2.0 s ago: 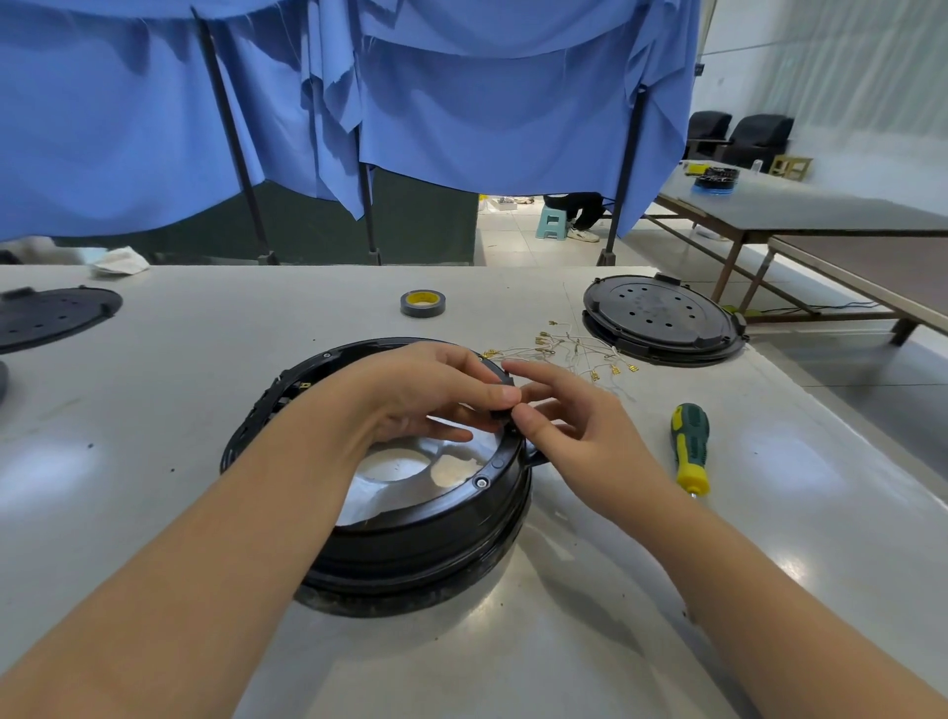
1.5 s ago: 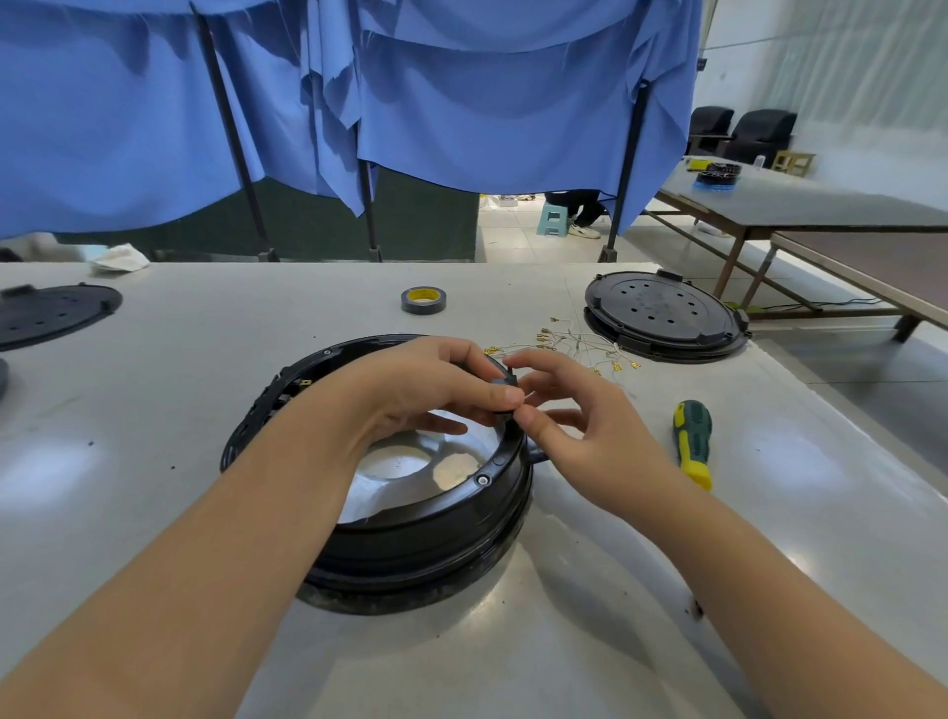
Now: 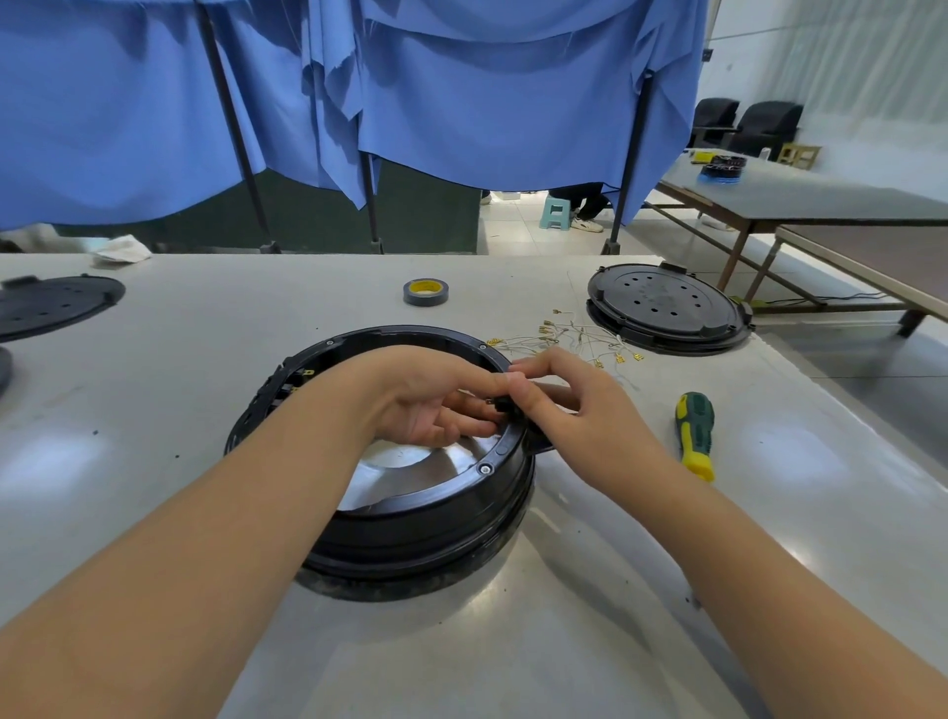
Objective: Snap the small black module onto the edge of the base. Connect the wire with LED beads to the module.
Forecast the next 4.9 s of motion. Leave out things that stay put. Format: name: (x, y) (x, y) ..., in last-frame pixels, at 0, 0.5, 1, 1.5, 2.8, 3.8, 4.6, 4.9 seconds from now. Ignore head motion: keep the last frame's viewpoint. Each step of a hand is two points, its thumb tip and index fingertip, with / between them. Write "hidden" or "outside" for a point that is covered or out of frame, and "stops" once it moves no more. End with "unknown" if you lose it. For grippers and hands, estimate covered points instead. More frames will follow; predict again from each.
round black base with metal plate: (390, 457) (388, 456) (389, 456) (388, 457) (389, 456) (415, 441) (445, 436) (446, 435)
small black module: (504, 403) (504, 413) (507, 405) (505, 407) (508, 411) (516, 394) (555, 390) (555, 390)
white wire with LED beads and brass terminals: (594, 344) (594, 344) (594, 344) (594, 344) (594, 344) (594, 344) (585, 361) (584, 350)
left hand: (519, 385)/(517, 405) (523, 403)/(515, 418) (525, 389)/(509, 414) (525, 384)/(509, 415) (546, 384)/(523, 422) (378, 329)/(383, 321) (335, 373)/(347, 343) (337, 374)/(352, 349)
right hand: (507, 378)/(504, 379) (517, 376)/(518, 350) (544, 355)/(520, 362) (540, 355)/(513, 370) (545, 359)/(516, 372) (523, 388)/(518, 359) (589, 368)/(584, 348) (577, 369)/(579, 366)

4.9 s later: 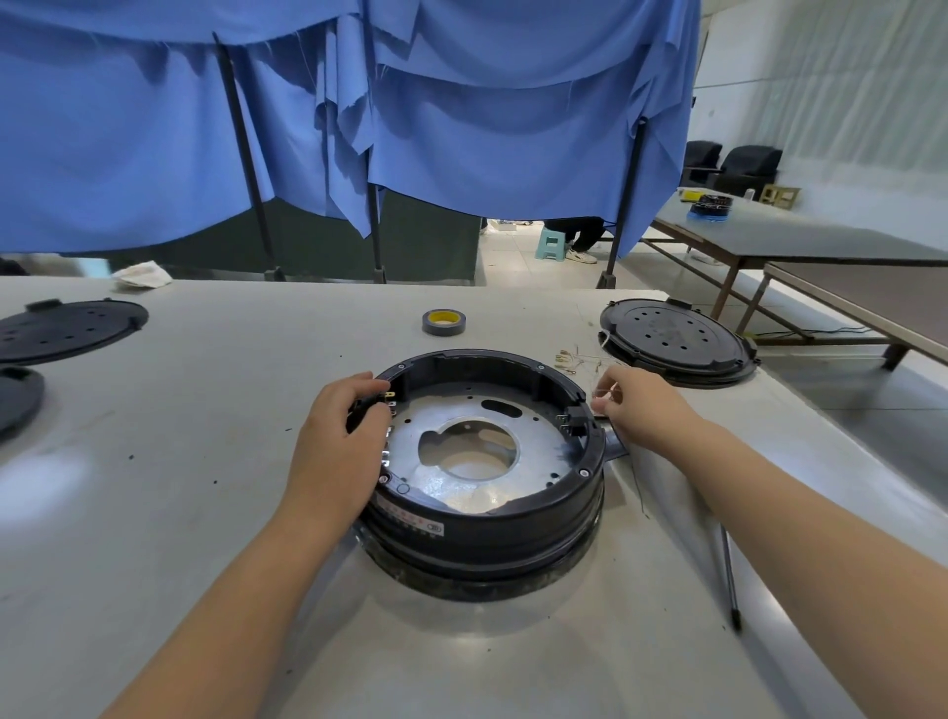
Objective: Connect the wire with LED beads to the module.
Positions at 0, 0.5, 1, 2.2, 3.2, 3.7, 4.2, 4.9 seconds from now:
white wire with LED beads and brass terminals: (604, 383) (565, 324) (461, 402) (463, 421) (462, 395) (458, 406) (450, 415) (451, 402)
left hand: (375, 403)/(390, 379) (380, 403)/(392, 382) (451, 406)/(438, 400) (417, 396)/(430, 406) (442, 395)/(451, 398) (435, 392)/(433, 402) (430, 399)/(435, 424) (425, 388)/(429, 405)
right hand: (597, 400)/(598, 397) (555, 334)/(553, 337) (451, 427)/(452, 421) (505, 374)/(489, 378) (503, 407)/(511, 396) (492, 416)/(494, 398) (498, 425)/(498, 416) (497, 401)/(492, 371)

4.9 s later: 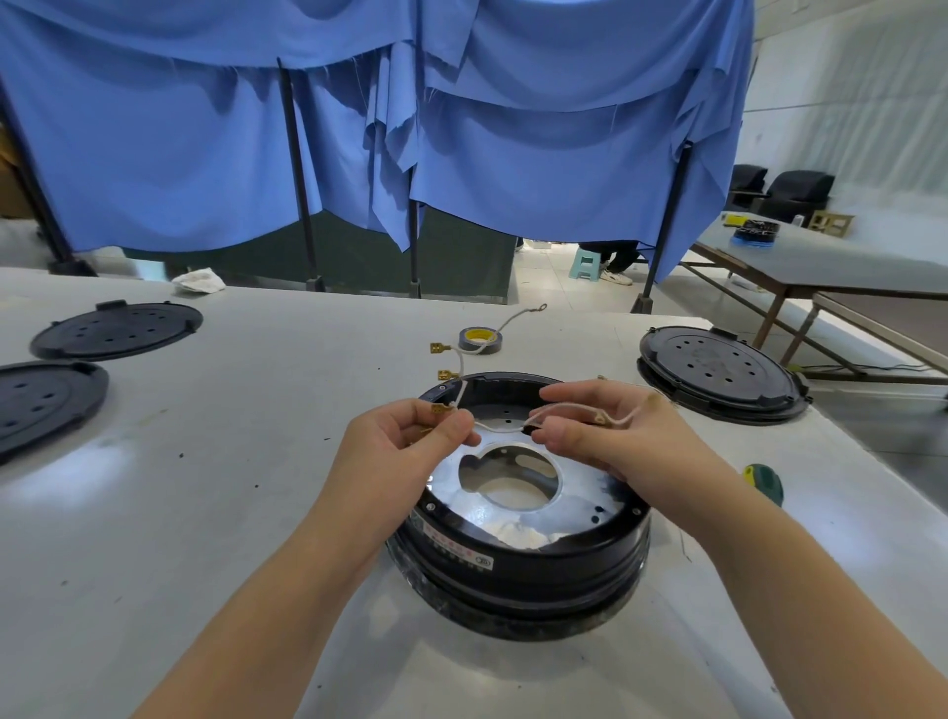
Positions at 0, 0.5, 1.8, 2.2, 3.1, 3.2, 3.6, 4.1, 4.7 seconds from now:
white wire with LED beads and brass terminals: (495, 427) (499, 422) (511, 435) (500, 439) (497, 475) (495, 479) (494, 486) (492, 477) (491, 467)
left hand: (467, 409)/(470, 427) (469, 408)/(474, 428) (479, 421)/(480, 431) (467, 413)/(469, 424) (479, 449)/(467, 468) (484, 454)/(468, 465) (483, 469)/(474, 478) (478, 457)/(469, 468) (485, 442)/(479, 451)
right hand: (540, 429)/(534, 396) (575, 383)/(550, 380) (550, 405)/(552, 449) (534, 434)/(524, 448) (539, 496)/(537, 494) (539, 508)/(537, 507) (529, 531)/(523, 528) (523, 393)/(555, 414) (483, 390)/(490, 417)

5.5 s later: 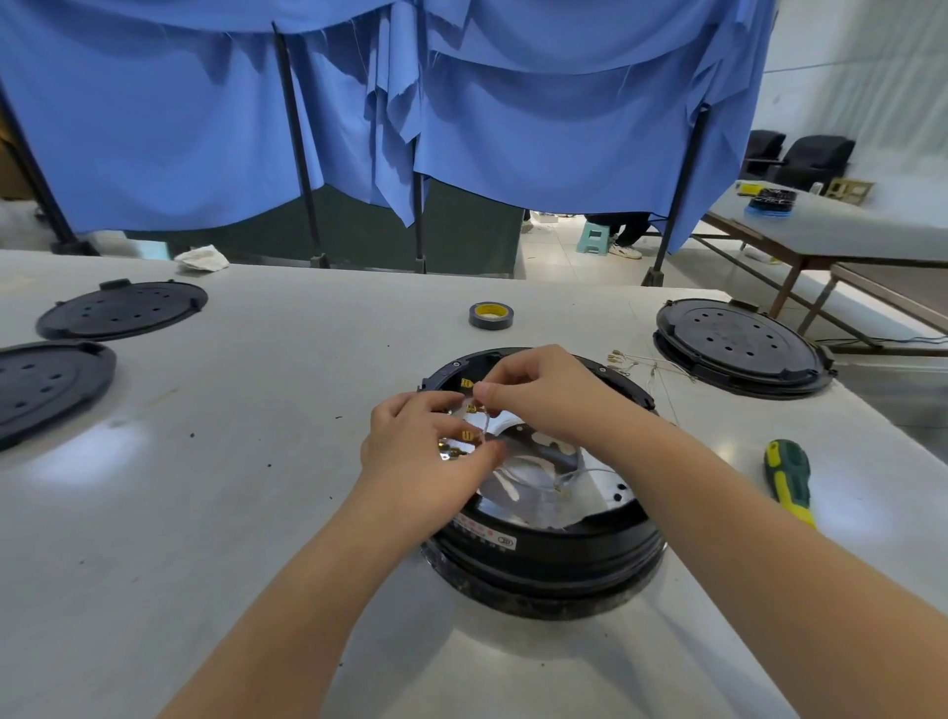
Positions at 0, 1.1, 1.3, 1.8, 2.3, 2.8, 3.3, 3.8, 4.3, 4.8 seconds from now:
round black base with metal plate: (539, 474) (535, 475) (536, 475) (564, 501) stops
white wire with LED beads and brass terminals: (496, 458) (493, 477) (491, 475) (510, 488) (509, 493) (506, 491) (507, 488) (508, 486) stops
left hand: (501, 436)/(490, 429) (440, 407)/(440, 379) (434, 407)/(429, 374) (462, 424)/(467, 386) (456, 427)/(488, 407) (455, 426)/(486, 405) (458, 422)/(446, 373) stops
right hand: (468, 384)/(474, 405) (466, 416)/(475, 440) (458, 420)/(469, 434) (491, 434)/(485, 434) (493, 429)/(484, 434) (485, 430)/(478, 432) stops

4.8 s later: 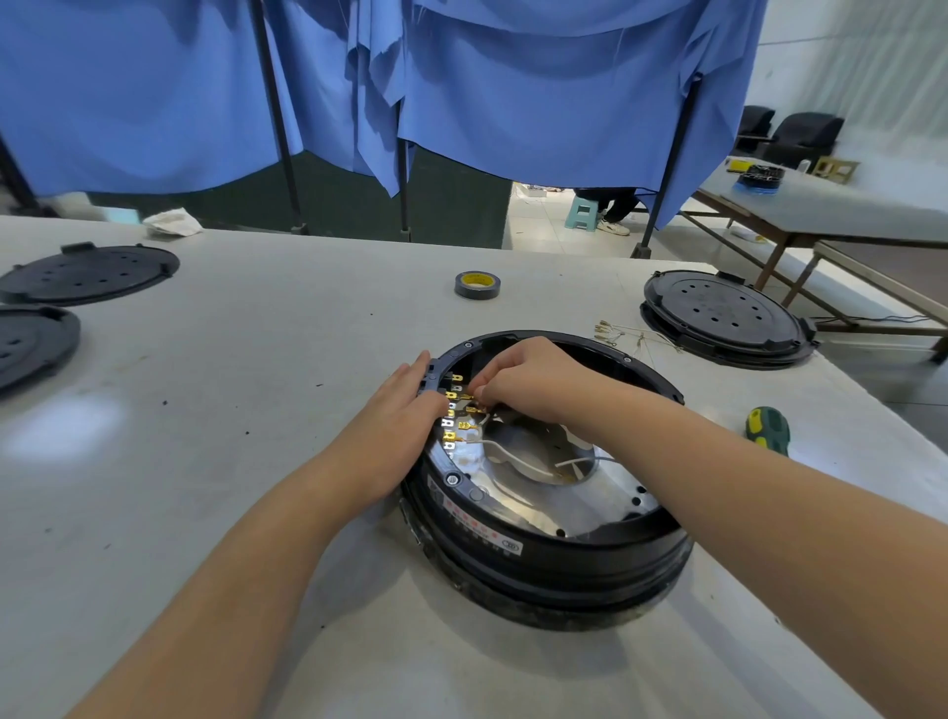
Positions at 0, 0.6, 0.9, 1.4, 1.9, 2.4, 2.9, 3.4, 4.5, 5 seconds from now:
right hand: (477, 397)/(463, 395) (477, 399)/(464, 399) (477, 397)/(462, 395) (476, 397)/(463, 396) (455, 406)/(462, 404) (463, 398)/(458, 396) (462, 404)/(461, 404) (459, 398)/(457, 402) (458, 392)/(451, 397) (467, 397)/(464, 403)

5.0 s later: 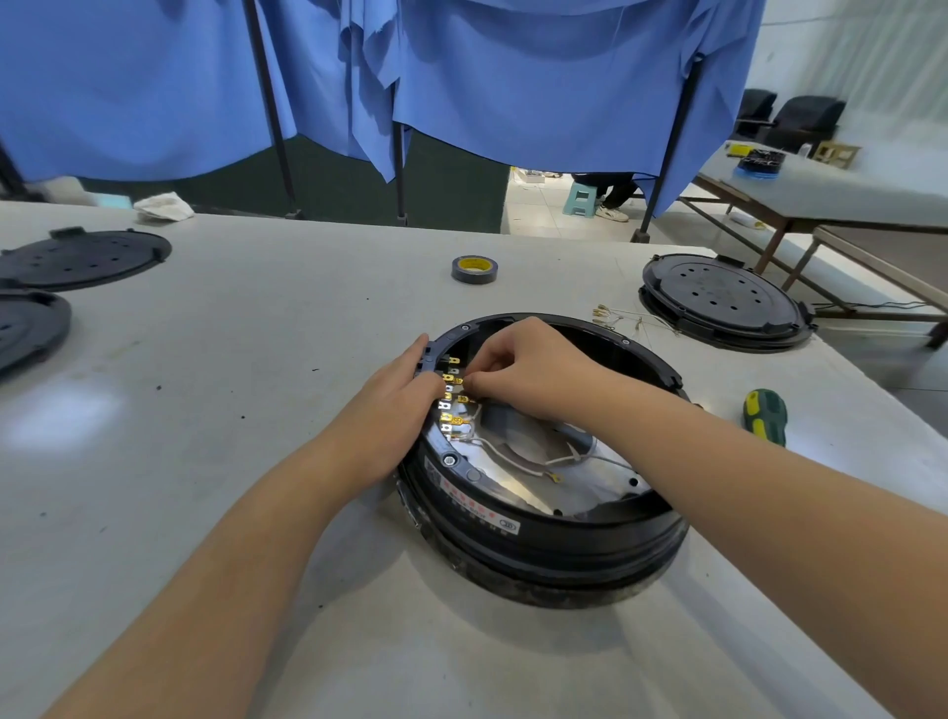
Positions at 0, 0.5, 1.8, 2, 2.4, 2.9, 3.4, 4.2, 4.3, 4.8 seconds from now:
right hand: (463, 380)/(460, 385) (459, 378)/(455, 385) (460, 397)/(451, 409) (457, 395)/(452, 410) (457, 397)/(453, 409) (452, 396)/(454, 410) (457, 393)/(456, 402) (493, 373)/(470, 383) (490, 382)/(473, 388) (460, 402)/(470, 414)

